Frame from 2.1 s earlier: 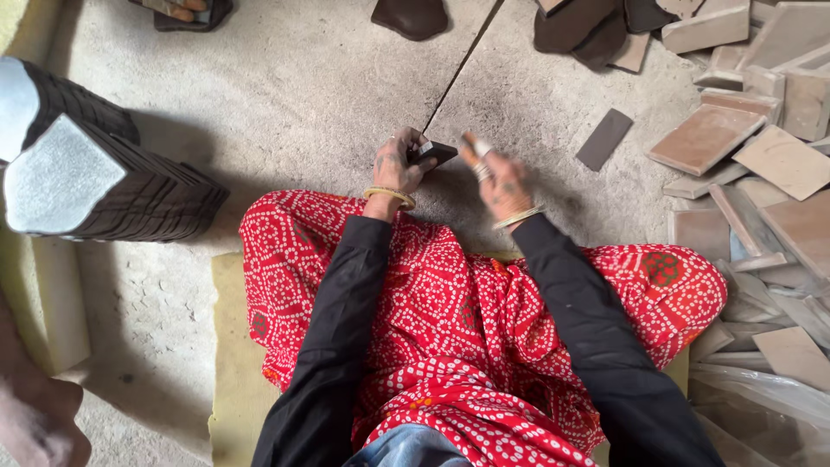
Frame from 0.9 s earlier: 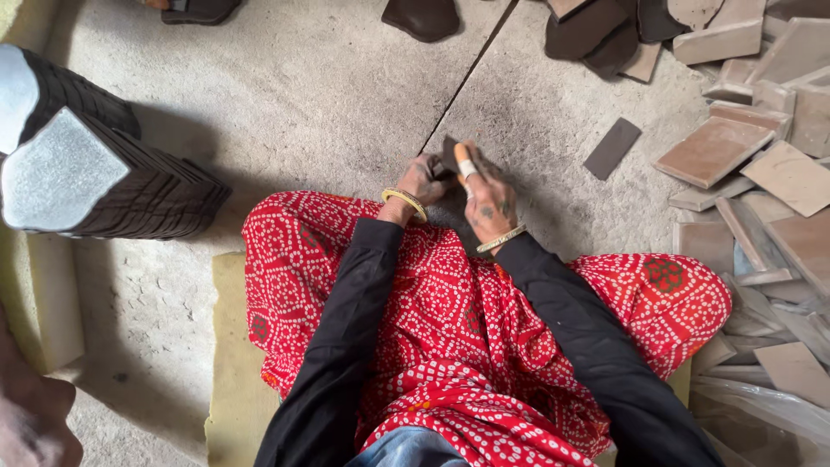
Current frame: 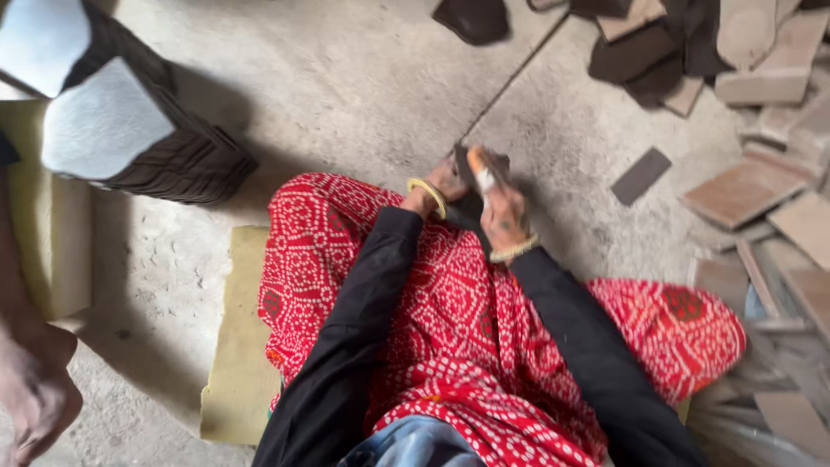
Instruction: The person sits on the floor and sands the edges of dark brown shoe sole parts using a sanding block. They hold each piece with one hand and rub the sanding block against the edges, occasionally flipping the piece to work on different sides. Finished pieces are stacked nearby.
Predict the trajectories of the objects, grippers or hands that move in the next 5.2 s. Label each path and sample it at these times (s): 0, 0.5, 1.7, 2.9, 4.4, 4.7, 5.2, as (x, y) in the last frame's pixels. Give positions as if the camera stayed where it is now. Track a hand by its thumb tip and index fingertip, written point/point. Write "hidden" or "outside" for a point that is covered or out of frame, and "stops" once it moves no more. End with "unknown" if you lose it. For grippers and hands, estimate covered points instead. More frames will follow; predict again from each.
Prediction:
gray-brown rectangular sanding block: (464, 167) (471, 169) (510, 158) (475, 169) (489, 153) (483, 156) (480, 162)
dark brown shoe sole piece: (467, 197) (473, 202) (484, 169) (469, 184) (482, 181) (479, 183) (472, 185)
right hand: (503, 197)/(495, 165) (508, 189)/(493, 155) (520, 191)/(517, 180) (507, 194)/(500, 174) (517, 190)/(505, 162) (513, 193)/(502, 158) (509, 186)/(502, 156)

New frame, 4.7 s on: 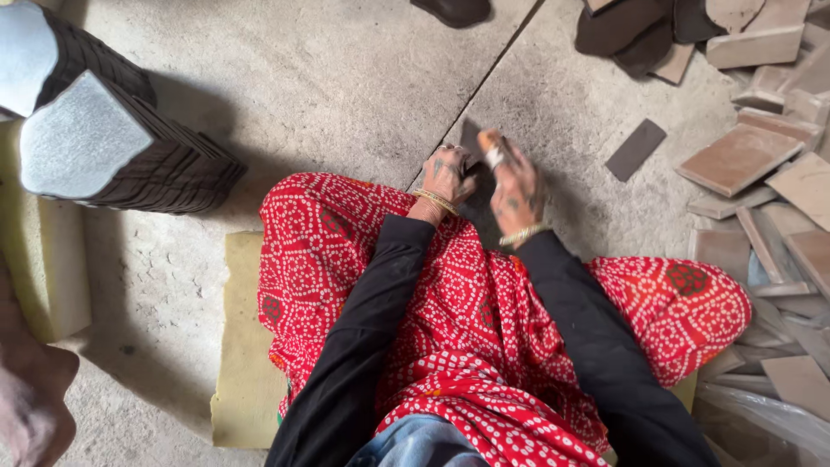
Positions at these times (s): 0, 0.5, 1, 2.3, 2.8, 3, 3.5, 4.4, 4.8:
gray-brown rectangular sanding block: (475, 141) (472, 147) (494, 136) (468, 146) (481, 145) (470, 150) (480, 121) (489, 117) (505, 109)
dark brown shoe sole piece: (472, 169) (465, 172) (474, 161) (458, 170) (468, 172) (470, 200) (473, 174) (482, 174) (479, 162)
left hand: (477, 175)/(477, 153) (474, 174)/(474, 155) (476, 171)/(479, 144) (462, 178)/(452, 163) (469, 189)/(465, 155) (477, 192)/(476, 166) (472, 195)/(469, 160) (481, 197)/(475, 161) (472, 195)/(473, 147)
right hand: (508, 177)/(494, 142) (503, 170)/(494, 140) (508, 175)/(498, 150) (485, 179)/(482, 145) (480, 154)/(489, 135) (472, 148)/(483, 131) (472, 138)/(482, 125) (479, 136)/(489, 127) (490, 127)/(499, 113)

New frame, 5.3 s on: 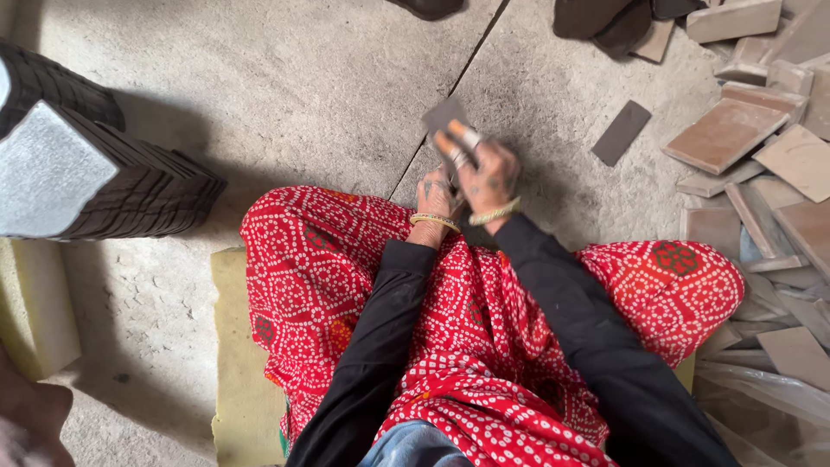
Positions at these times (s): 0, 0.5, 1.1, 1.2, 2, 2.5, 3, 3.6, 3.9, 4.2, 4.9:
gray-brown rectangular sanding block: (451, 130) (460, 119) (466, 106) (477, 91) (477, 106) (467, 130) (472, 123) (467, 126) (466, 117) (471, 115) (472, 128)
dark brown shoe sole piece: (454, 182) (461, 174) (461, 166) (463, 157) (466, 158) (460, 178) (468, 173) (463, 182) (459, 174) (462, 171) (468, 187)
left hand: (469, 186)/(462, 166) (468, 191)/(456, 163) (461, 191)/(452, 144) (459, 192)/(453, 145) (460, 191)/(460, 143) (474, 194)/(471, 161) (468, 195)/(475, 152) (469, 200)/(475, 166) (467, 196)/(467, 164) (466, 194)/(467, 158) (474, 185)/(470, 147)
right hand: (453, 139)/(462, 123) (452, 140)/(459, 124) (466, 119)/(468, 105) (466, 113)/(472, 101) (464, 113)/(473, 108) (468, 134)/(476, 121) (478, 132)/(477, 119) (473, 135)/(475, 121) (480, 138)/(473, 127) (481, 138)/(479, 132) (476, 125)/(479, 115)

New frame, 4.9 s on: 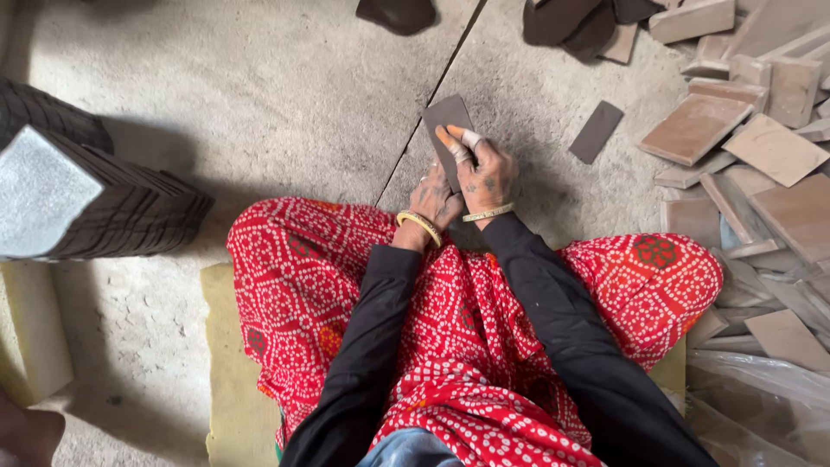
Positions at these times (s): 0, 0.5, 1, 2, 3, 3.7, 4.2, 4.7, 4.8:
gray-brown rectangular sanding block: (453, 136) (461, 127) (443, 137) (430, 155) (430, 153) (471, 133) (433, 166) (436, 148) (440, 144)
dark brown shoe sole piece: (454, 195) (451, 178) (448, 188) (438, 194) (434, 198) (436, 174) (424, 193) (430, 187) (430, 183)
left hand: (460, 192)/(454, 156) (449, 203)/(446, 155) (452, 192)/(447, 154) (437, 214)/(431, 181) (437, 209)/(428, 182) (440, 191)/(437, 160) (436, 193)/(429, 179) (435, 196)/(430, 173) (434, 199)/(429, 171)
right hand: (456, 133)/(458, 123) (457, 133)/(458, 119) (446, 129)/(449, 123) (429, 144)/(435, 143) (440, 145)/(442, 133) (477, 126)/(490, 101) (433, 160)/(449, 142) (433, 149)/(442, 142) (436, 149)/(445, 139)

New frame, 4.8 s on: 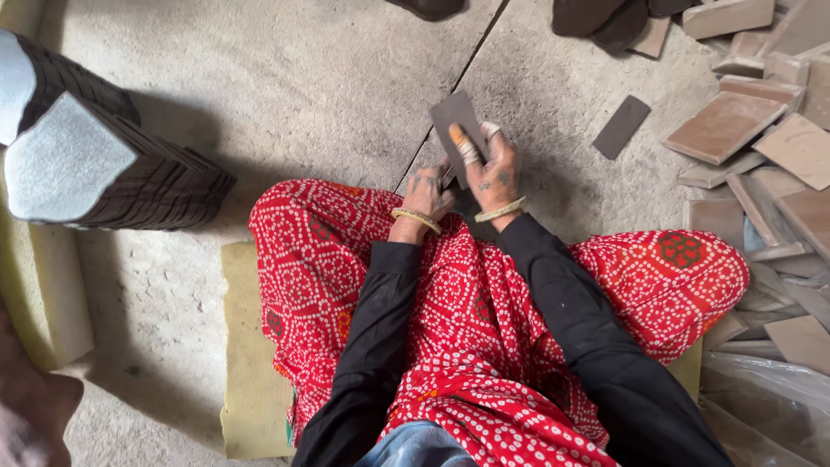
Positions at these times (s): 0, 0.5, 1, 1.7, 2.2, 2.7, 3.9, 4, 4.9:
gray-brown rectangular sanding block: (462, 136) (476, 134) (463, 130) (450, 134) (496, 139) (479, 151) (479, 149) (491, 152) (483, 127)
dark brown shoe sole piece: (447, 175) (456, 172) (458, 185) (451, 190) (457, 164) (451, 164) (460, 156) (467, 159) (467, 183)
left hand: (451, 191)/(447, 163) (457, 195)/(452, 146) (464, 194)/(455, 162) (459, 189)/(451, 149) (463, 180)/(465, 154) (463, 182)/(456, 161) (474, 178)/(467, 154) (478, 176)/(472, 150) (477, 187)/(478, 168)
right hand: (457, 140)/(467, 131) (477, 129)/(496, 117) (461, 133)/(474, 124) (468, 129)/(483, 118) (485, 135)/(492, 131) (477, 146)/(495, 136) (475, 145)/(488, 131) (478, 142)/(487, 130) (478, 136)/(498, 128)

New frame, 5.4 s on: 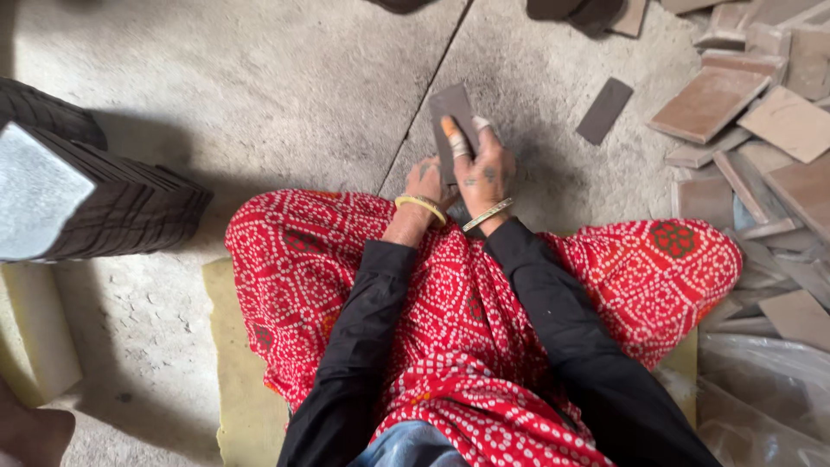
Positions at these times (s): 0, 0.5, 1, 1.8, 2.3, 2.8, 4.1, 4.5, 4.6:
gray-brown rectangular sanding block: (455, 131) (476, 127) (445, 131) (457, 128) (428, 152) (428, 139) (471, 104) (441, 135) (445, 118)
dark brown shoe sole piece: (453, 193) (457, 169) (441, 185) (442, 173) (429, 198) (435, 188) (439, 165) (440, 180) (445, 168)
left hand: (458, 185)/(453, 169) (446, 187)/(449, 151) (445, 194)/(442, 176) (442, 187)/(439, 160) (450, 196)/(442, 177) (434, 197)/(435, 166) (444, 184)/(438, 146) (445, 191)/(447, 150) (437, 189)/(439, 146)
right hand: (461, 135)/(474, 124) (470, 138)/(480, 123) (449, 140)/(464, 122) (452, 129)/(461, 115) (438, 144)/(449, 132) (438, 142)/(447, 127) (478, 117)/(489, 95) (455, 125)/(465, 117) (455, 121)/(464, 115)

